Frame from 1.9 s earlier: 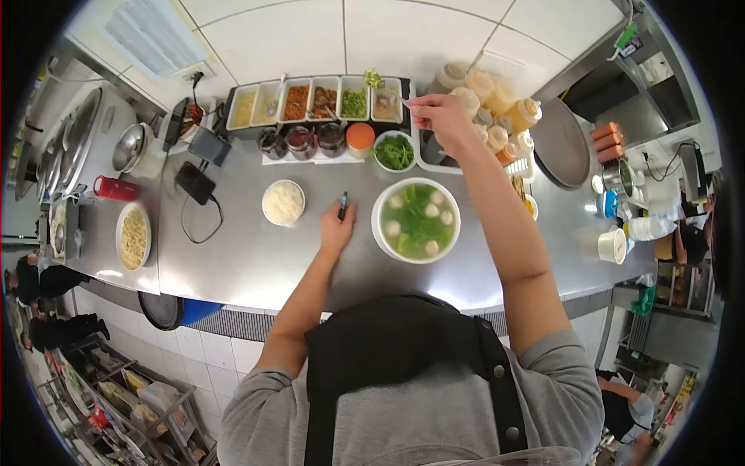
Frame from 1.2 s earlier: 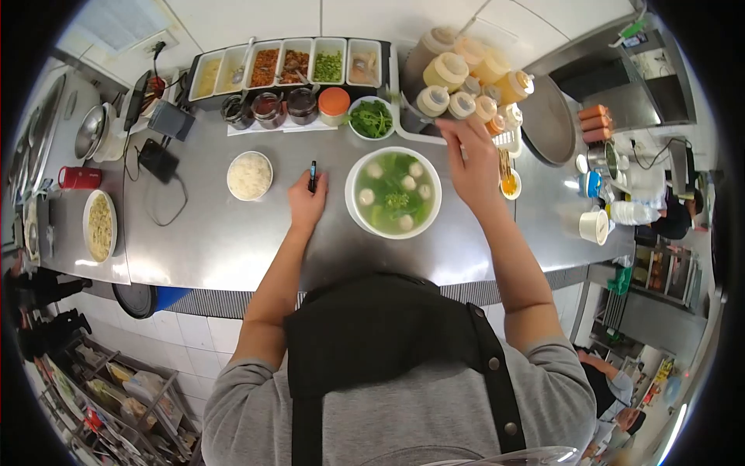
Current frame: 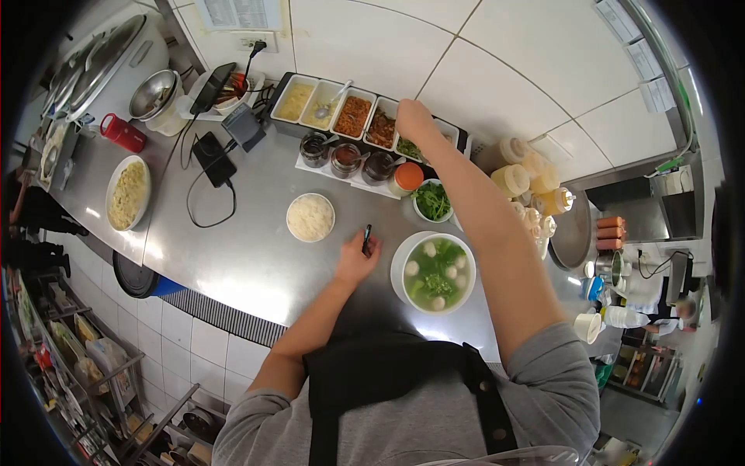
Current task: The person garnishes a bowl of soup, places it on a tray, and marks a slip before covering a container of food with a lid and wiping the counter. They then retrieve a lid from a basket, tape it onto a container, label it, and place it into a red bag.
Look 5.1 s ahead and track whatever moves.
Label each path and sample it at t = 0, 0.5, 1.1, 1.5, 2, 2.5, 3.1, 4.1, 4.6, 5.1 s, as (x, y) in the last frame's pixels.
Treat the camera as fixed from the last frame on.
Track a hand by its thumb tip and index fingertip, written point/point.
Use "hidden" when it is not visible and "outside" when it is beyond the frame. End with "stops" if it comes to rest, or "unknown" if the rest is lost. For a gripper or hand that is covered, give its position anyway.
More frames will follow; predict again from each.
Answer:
black marker with blue label: (367, 239) (367, 240) (367, 238) (367, 238) (368, 238) (367, 238) (388, 251) (514, 328) (575, 279) (571, 228)
white bowl of green soup with fish balls: (436, 273) (436, 273) (436, 273) (436, 273) (436, 273) (436, 273) (436, 275) (541, 340) (593, 287) (584, 236)
metal garnish spoon: hidden (413, 144) (466, 176) (471, 276) hidden hidden hidden hidden hidden hidden
left hand: (380, 243)/(372, 242) (382, 243)/(374, 243) (381, 244)/(374, 243) (382, 244)/(375, 244) (381, 244)/(374, 244) (382, 241)/(378, 241) (415, 247)/(401, 255) (531, 328)/(520, 330) (585, 273)/(576, 280) (580, 223)/(574, 231)
right hand: (403, 121)/(404, 121) (408, 131)/(404, 131) (491, 194)/(483, 190) (489, 294)/(487, 285) (452, 159)/(446, 143) (435, 208)/(438, 200) (473, 292)/(467, 278) (566, 345)/(568, 332) (612, 293)/(612, 284) (599, 240)/(598, 232)

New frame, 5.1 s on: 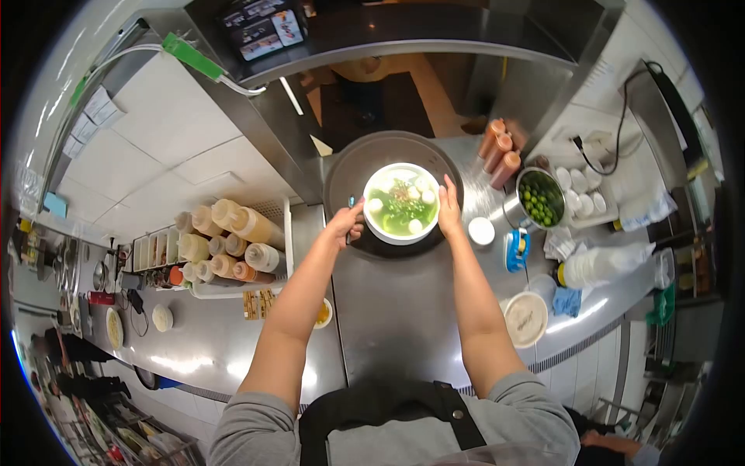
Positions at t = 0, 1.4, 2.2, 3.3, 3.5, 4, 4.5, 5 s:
black marker with blue label: (350, 214) (93, 136) (126, 100) (445, 366) (465, 346) (490, 313) (502, 343) (515, 350)
white paper tub of food: (524, 319) (524, 319) (524, 319) (524, 319) (524, 319) (513, 313) (530, 341) (560, 326)
left hand: (364, 198)/(368, 211) (101, 147)/(78, 133) (135, 120)/(108, 85) (448, 372)/(448, 373) (482, 352)/(478, 347) (500, 311)/(490, 314) (514, 338)/(515, 334) (529, 324)/(530, 326)
right hand: (442, 187)/(446, 174) (394, 384)/(402, 363) (393, 383)/(402, 363) (430, 397)/(432, 386) (514, 370)/(514, 365) (526, 323)/(542, 295) (543, 344)/(542, 347) (582, 333)/(579, 338)

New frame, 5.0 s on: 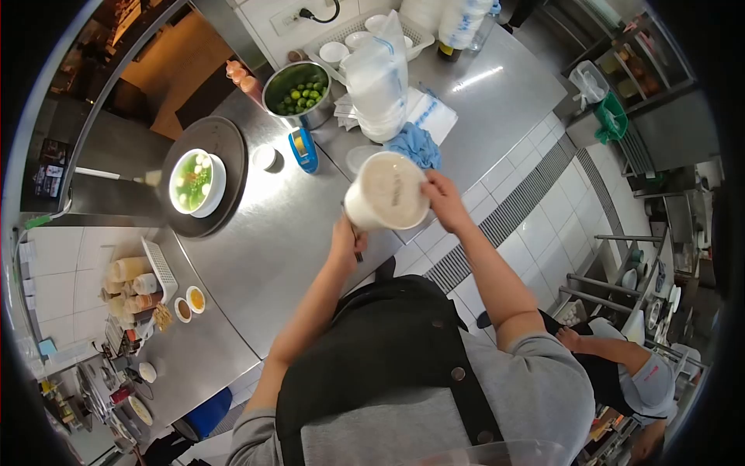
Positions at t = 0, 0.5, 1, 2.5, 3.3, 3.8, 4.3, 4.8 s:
black marker with blue label: (355, 245) (302, 192) (264, 244) (269, 254) (292, 333) (287, 306) (274, 245) (449, 213)
white paper tub of food: (389, 192) (367, 257) (343, 179) stops
clear round plastic lid: (363, 157) (342, 193) (301, 235) (301, 235) (301, 235) (301, 235) (308, 239) (470, 218)
blue cleaning cloth: (416, 146) (416, 146) (415, 147) (537, 104) (528, 65) (503, 114) (457, 108) (463, 110)
left hand: (348, 210)/(363, 211) (326, 188)/(322, 193) (280, 242)/(266, 236) (280, 241)/(271, 240) (300, 325)/(295, 326) (291, 295)/(288, 297) (283, 243)/(279, 244) (457, 206)/(457, 202)
right hand: (420, 185)/(422, 193) (390, 232)/(401, 236) (383, 166)/(389, 170) (524, 90)/(531, 78) (509, 48)/(517, 43) (486, 106)/(489, 89) (462, 111)/(468, 93) (480, 229)/(488, 212)

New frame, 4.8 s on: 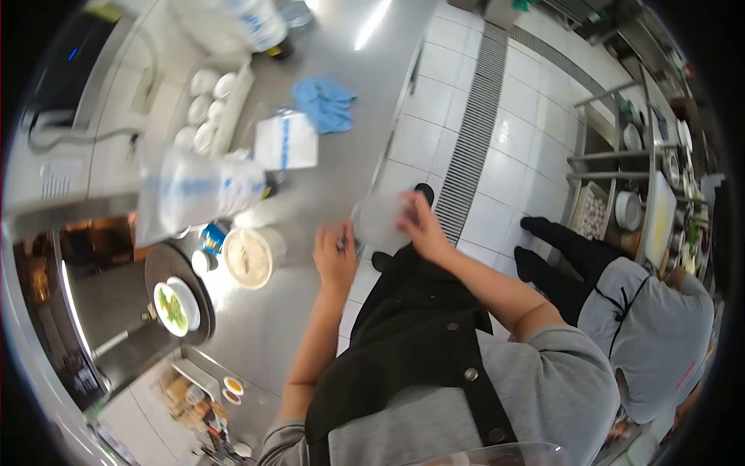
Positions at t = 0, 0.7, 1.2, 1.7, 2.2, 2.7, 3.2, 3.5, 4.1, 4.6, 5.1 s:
black marker with blue label: (342, 242) (391, 96) (393, 94) (389, 97) (389, 99) (390, 100) (393, 99) (393, 99) (390, 100) stops
clear round plastic lid: (381, 220) (426, 157) (445, 131) (444, 70) hidden hidden hidden hidden hidden hidden hidden
white plastic basket of lids: hidden hidden (429, 81) (440, 57) stops
stack of clear plastic lids: hidden hidden hidden (413, 53) (413, 53) hidden hidden hidden hidden (417, 63) (437, 72)
left hand: (349, 228)/(345, 226) (392, 88)/(384, 96) (393, 85)/(386, 92) (391, 88)/(385, 97) stops
right hand: (399, 223)/(400, 199) (371, 67)/(366, 74) (441, 103)/(440, 111) (449, 69)/(453, 64) (441, 65)/(439, 62) (375, 50)/(372, 46) (341, 47)/(340, 45) (347, 51)/(347, 49) (379, 52)/(382, 50) (419, 51)/(422, 56) (440, 62)/(444, 63)

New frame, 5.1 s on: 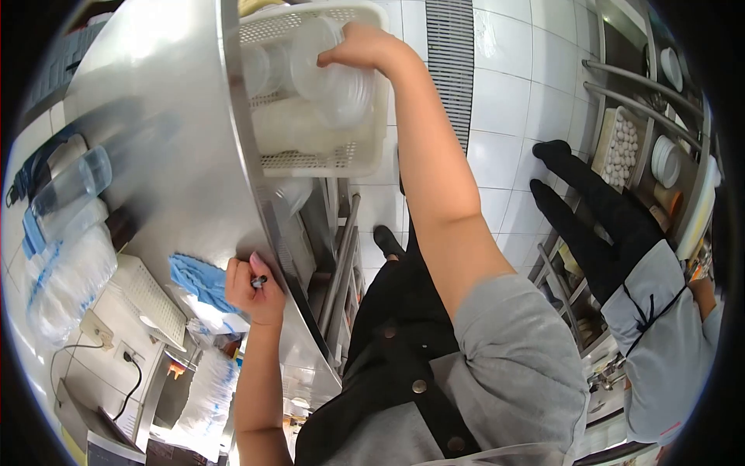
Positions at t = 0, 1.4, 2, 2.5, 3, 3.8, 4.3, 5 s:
black marker with blue label: (258, 281) (267, 281) (321, 331) hidden hidden hidden (375, 344) (321, 426)
left hand: (252, 253)/(255, 277) (256, 253)/(256, 275) (305, 310)/(301, 313) (367, 190)/(361, 185) (365, 187)/(358, 181) (364, 187)/(357, 180) (372, 343)/(365, 337) (316, 424)/(307, 428)
right hand: (324, 64)/(342, 42) (232, 165)/(228, 156) (279, 100)/(279, 87) (289, 94)/(292, 78) (289, 98)/(295, 80) (301, 88)/(315, 71) (331, 61)/(334, 54) (267, 361)/(267, 355)

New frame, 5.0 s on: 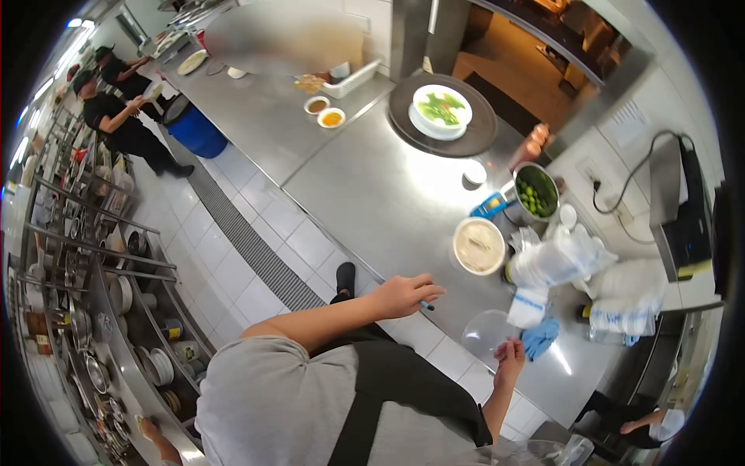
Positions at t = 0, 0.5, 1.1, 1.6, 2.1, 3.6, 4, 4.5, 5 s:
black marker with blue label: (427, 306) (295, 190) (164, 167) (83, 158) (106, 116) (227, 94) (238, 93) (244, 89) (234, 96)
large clear round plastic lid: (490, 336) (474, 310) stops
clear plastic tub of soup: hidden hidden (162, 80) (162, 80) (176, 71) (240, 80) (258, 84) stops
squeeze bottle of brown sauce: hidden hidden hidden hidden hidden (296, 36) (284, 30) (265, 22) (275, 76)
left hand: (431, 300)/(441, 293) (295, 195)/(302, 174) (73, 212)/(44, 203) (86, 151)/(66, 154) (112, 111)/(103, 117) (233, 94)/(239, 88) (246, 92)/(253, 85) (247, 90)/(257, 85) (238, 94)/(244, 96)
right hand: (506, 343)/(504, 341) (384, 243)/(393, 241) (271, 178)/(270, 172) (209, 140)/(210, 138) (181, 78)/(186, 80) (282, 53)/(296, 40) (294, 59)/(310, 45) (256, 25)/(270, 9) (263, 86)/(266, 86)

